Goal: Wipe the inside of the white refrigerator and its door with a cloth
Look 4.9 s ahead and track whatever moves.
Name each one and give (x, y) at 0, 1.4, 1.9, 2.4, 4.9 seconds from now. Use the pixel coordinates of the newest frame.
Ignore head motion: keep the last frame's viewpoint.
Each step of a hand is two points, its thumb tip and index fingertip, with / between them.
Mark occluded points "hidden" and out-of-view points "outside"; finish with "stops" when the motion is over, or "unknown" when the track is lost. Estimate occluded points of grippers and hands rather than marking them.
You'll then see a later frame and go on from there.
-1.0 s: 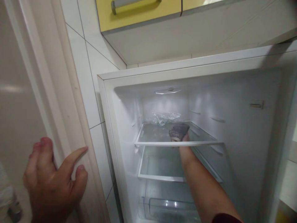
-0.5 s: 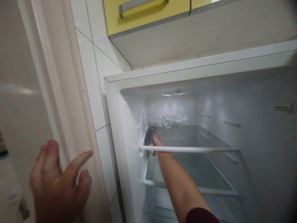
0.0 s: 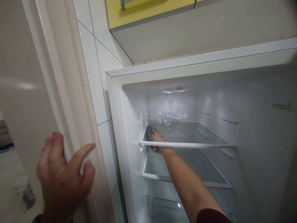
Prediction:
gray cleaning cloth: (150, 136) outside outside outside (150, 149)
right hand: (149, 132)/(149, 132) (181, 214)/outside unknown

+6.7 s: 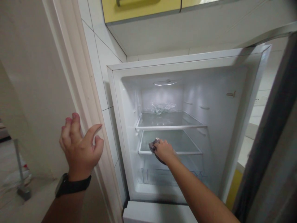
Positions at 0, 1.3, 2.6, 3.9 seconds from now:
gray cleaning cloth: (155, 149) (186, 149) (158, 148) (156, 148)
right hand: (157, 149)/(156, 147) (185, 148)/(186, 146) (158, 156)/(159, 150) (160, 154)/(157, 151)

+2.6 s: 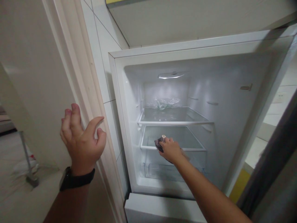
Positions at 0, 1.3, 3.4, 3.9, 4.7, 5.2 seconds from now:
gray cleaning cloth: (161, 144) (159, 144) (147, 129) (147, 139) (179, 147) (178, 147)
left hand: (100, 130)/(103, 118) (99, 131)/(103, 118) (101, 133)/(104, 114) (100, 131)/(101, 119) (145, 171)/(147, 165) (154, 163)/(154, 151)
right hand: (160, 151)/(161, 145) (163, 149)/(160, 147) (146, 131)/(146, 127) (147, 143)/(147, 139) (177, 145)/(179, 142) (176, 146)/(178, 142)

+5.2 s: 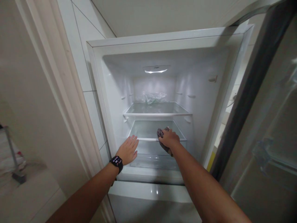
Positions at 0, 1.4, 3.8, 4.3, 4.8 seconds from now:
gray cleaning cloth: (162, 138) (172, 131) (127, 172) (148, 170) (177, 181)
left hand: (138, 152)/(139, 141) (136, 150)/(137, 138) outside unknown
right hand: (160, 137)/(163, 134) (169, 129)/(173, 128) (130, 179)/(130, 172) (152, 176)/(151, 170) (175, 178)/(176, 171)

